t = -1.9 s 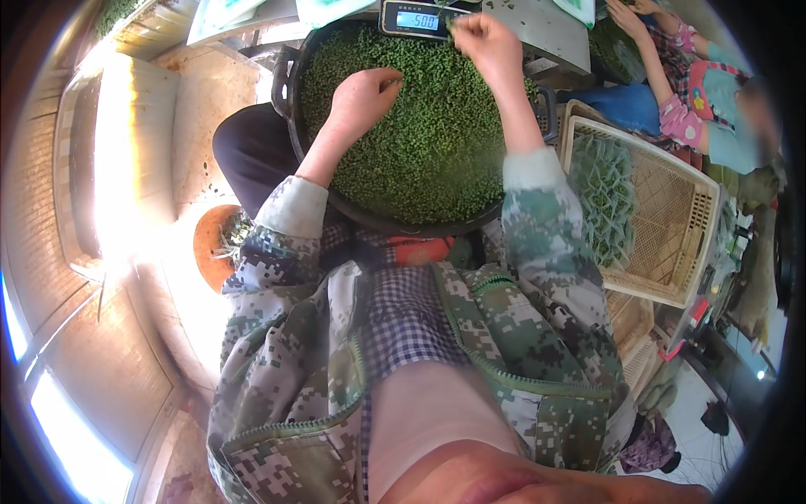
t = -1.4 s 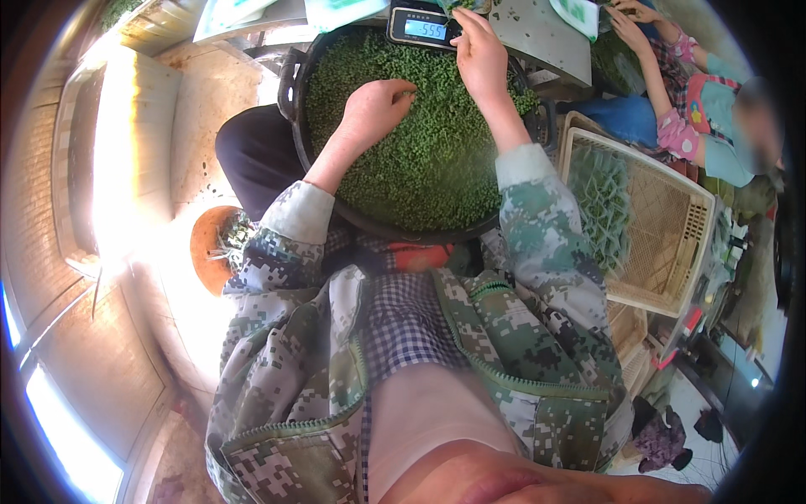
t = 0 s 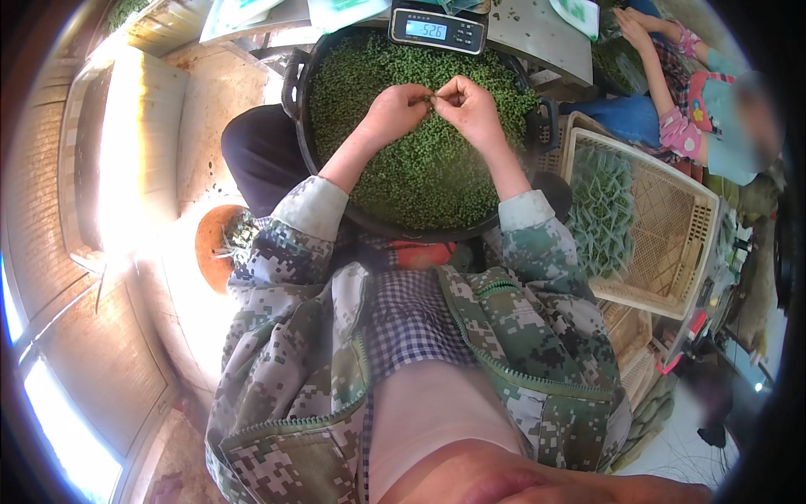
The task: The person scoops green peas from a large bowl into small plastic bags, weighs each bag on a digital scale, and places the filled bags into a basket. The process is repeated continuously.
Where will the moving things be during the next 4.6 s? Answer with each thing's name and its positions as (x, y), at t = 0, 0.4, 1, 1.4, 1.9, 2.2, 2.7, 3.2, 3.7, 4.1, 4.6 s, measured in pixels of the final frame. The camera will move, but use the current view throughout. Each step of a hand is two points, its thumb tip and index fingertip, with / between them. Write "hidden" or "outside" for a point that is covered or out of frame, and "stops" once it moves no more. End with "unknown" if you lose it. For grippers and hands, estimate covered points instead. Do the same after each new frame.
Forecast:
small clear plastic bag: (456, 4) (456, 4) (433, 58) (464, 90) (450, 105) (608, 187) hidden hidden hidden hidden hidden
small clear plastic bag: hidden hidden hidden hidden hidden hidden hidden hidden (363, 6) (436, 82) (391, 75)
left hand: (423, 106)/(430, 100) (401, 107)/(418, 92) (430, 79)/(419, 43) (468, 118)/(467, 73) (459, 128)/(466, 101) (462, 132)/(472, 94) (388, 86)/(387, 83) (354, 17)/(353, 14) (354, 6)/(353, 7) (407, 72)/(414, 69) (370, 73)/(381, 56)
right hand: (433, 101)/(439, 100) (436, 118)/(442, 102) (448, 34)/(444, 28) (471, 135)/(479, 110) (493, 129)/(510, 95) (618, 205)/(620, 206) (618, 287)/(620, 291) (561, 135)/(565, 127) (451, 104)/(448, 96) (477, 92)/(460, 94) (444, 123)/(457, 112)

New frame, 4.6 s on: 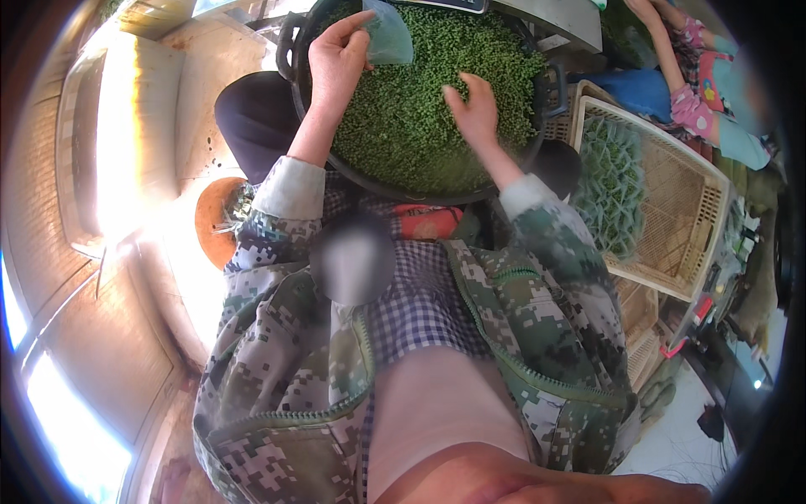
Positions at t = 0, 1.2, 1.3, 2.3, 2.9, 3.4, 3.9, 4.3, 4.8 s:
small clear plastic bag: (388, 34) (436, 67) (437, 67) (448, 69) (449, 65) (464, 78) outside hidden hidden
left hand: (365, 32)/(376, 15) (440, 69)/(444, 63) (440, 70)/(445, 63) (445, 69)/(451, 62) (458, 84)/(465, 75) (448, 65)/(458, 63) outside (411, 28)/(413, 18) (424, 46)/(427, 37)
right hand: (447, 85)/(460, 75) (509, 56)/(508, 46) (504, 57)/(510, 48) (456, 85)/(472, 63) (458, 90)/(467, 66) (471, 76)/(480, 45) (461, 95)/(464, 78) (450, 102)/(454, 92) (459, 77)/(466, 71)

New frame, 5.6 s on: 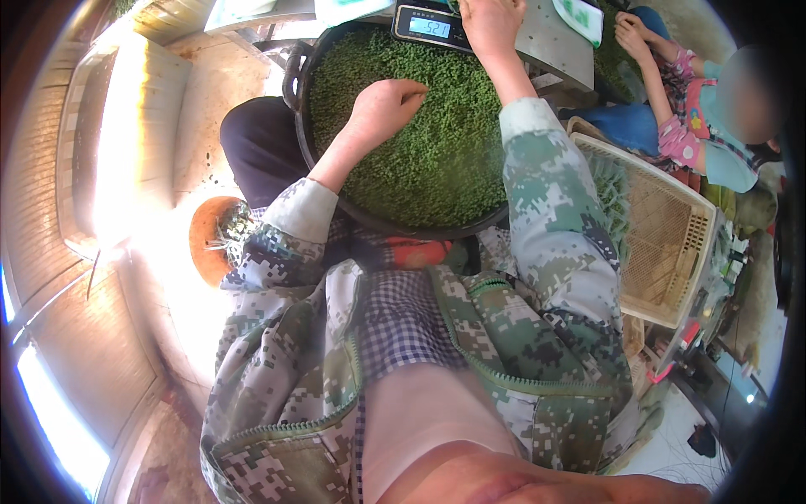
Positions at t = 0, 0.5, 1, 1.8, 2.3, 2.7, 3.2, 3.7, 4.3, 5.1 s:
small clear plastic bag: hidden hidden hidden (444, 63) (486, 107) (533, 165) (597, 274) hidden hidden hidden
small clear plastic bag: hidden hidden hidden hidden hidden hidden hidden hidden (356, 5) (447, 86)
left hand: (420, 98)/(424, 88) (417, 112)/(419, 104) (421, 111)/(424, 101) (444, 97)/(437, 69) (477, 133)/(479, 97) (521, 186)/(536, 160) (483, 166)/(495, 139) (332, 11)/(305, 25) (335, 10)/(333, 11) (418, 87)/(428, 76)
right hand: (464, 0)/outside (446, 104)/(458, 105) (454, 106)/(459, 99) (472, 52)/(465, 36) (490, 158)/(492, 117) (568, 201)/(596, 184) (617, 277)/(618, 280) (624, 243)/(628, 240) (588, 149)/(596, 139) (487, 98)/(468, 101)

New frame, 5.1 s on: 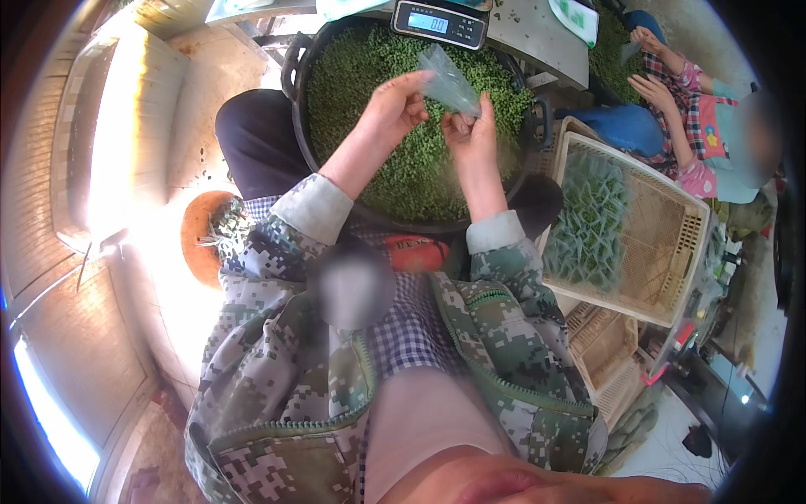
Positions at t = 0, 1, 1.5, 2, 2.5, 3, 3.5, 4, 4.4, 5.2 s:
small clear plastic bag: (448, 82) (358, 78) (438, 107) (440, 105) (441, 110) (453, 109) (447, 109) (461, 77) hidden hidden
handful of green peas: hidden (393, 160) (485, 115) (484, 104) hidden hidden hidden hidden hidden hidden
left hand: (419, 81)/(429, 71) (351, 80)/(356, 61) (440, 112)/(440, 107) (443, 111)/(442, 100) (451, 128)/(459, 115) (445, 105)/(454, 101) (456, 124)/(463, 111) (454, 49)/(463, 44) (478, 12)/(480, 5) (443, 115)/(428, 113)
right hand: (487, 95)/(468, 97) (382, 166)/(386, 149) (525, 100)/(499, 80) (526, 87)/(508, 82) (457, 134)/(464, 117) (483, 138)/(473, 129) (462, 130)/(479, 108) (488, 122)/(499, 105) (505, 136)/(509, 126) (491, 117)/(490, 109)

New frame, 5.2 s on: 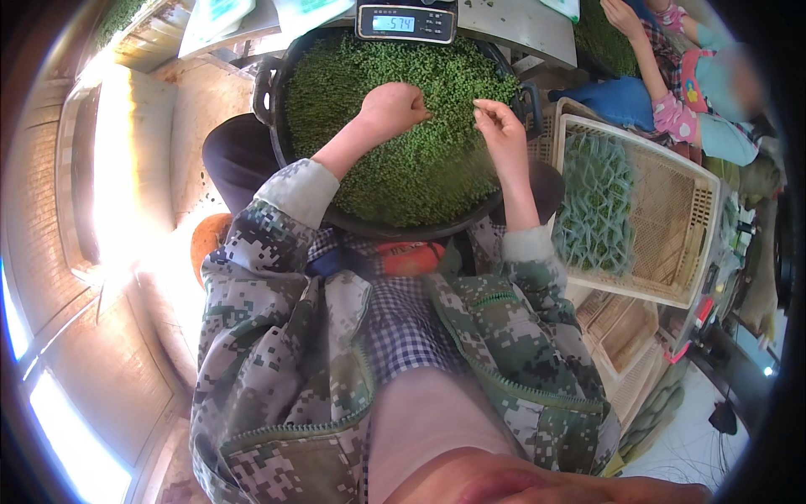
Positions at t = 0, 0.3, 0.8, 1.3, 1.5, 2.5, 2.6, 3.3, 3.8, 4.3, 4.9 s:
small clear plastic bag: hidden hidden outside outside outside outside outside outside outside outside (438, 43)
left hand: (427, 116)/(412, 116) (412, 111)/(398, 113) (412, 136)/(406, 134) (412, 114)/(408, 115) (407, 105)/(410, 96) (400, 118)/(405, 103) (406, 119)/(409, 106) (397, 105)/(401, 92) (402, 111)/(405, 102) (179, 213)/(171, 206) (437, 70)/(423, 27)
right hand: (475, 111)/(473, 103) (459, 69)/(460, 53) (425, 20)/outside (476, 56)/(475, 32) (465, 72)/(463, 50) (450, 19)/(458, 19) (446, 5)/(455, 2) (415, 108)/(412, 97) (421, 102)/(422, 99) (444, 44)/(451, 29) (444, 14)/(441, 2)

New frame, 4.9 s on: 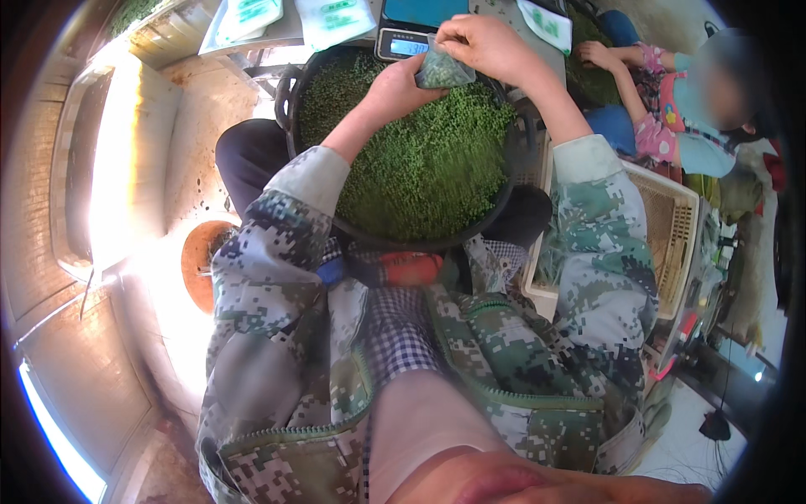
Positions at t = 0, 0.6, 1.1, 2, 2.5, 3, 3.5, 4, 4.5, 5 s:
small clear plastic bag: (443, 69) (491, 137) (587, 191) hidden hidden hidden hidden hidden hidden hidden
small clear plastic bag: hidden hidden hidden (323, 8) (326, 18) (401, 100) (387, 103) (315, 94) (323, 95) (376, 111)
handful of green peas: hidden hidden hidden hidden hidden hidden hidden hidden (370, 198) (430, 139)
left hand: (439, 94)/(429, 53) (478, 151)/(501, 114) (499, 177)/(520, 144) (321, 32)/(305, 36) (321, 39)/(323, 36) (376, 91)/(385, 85) (355, 97)/(361, 84) (302, 82)/(303, 86) (307, 84)/(311, 83) (362, 106)/(367, 91)
right hand: (450, 43)/(448, 32) (480, 169)/(484, 144) (588, 198)/(590, 200) (535, 136)/(537, 128) (420, 134)/(419, 131) (439, 112)/(423, 111) (438, 162)/(429, 152) (371, 186)/(360, 149) (365, 209)/(358, 188) (432, 114)/(428, 107)

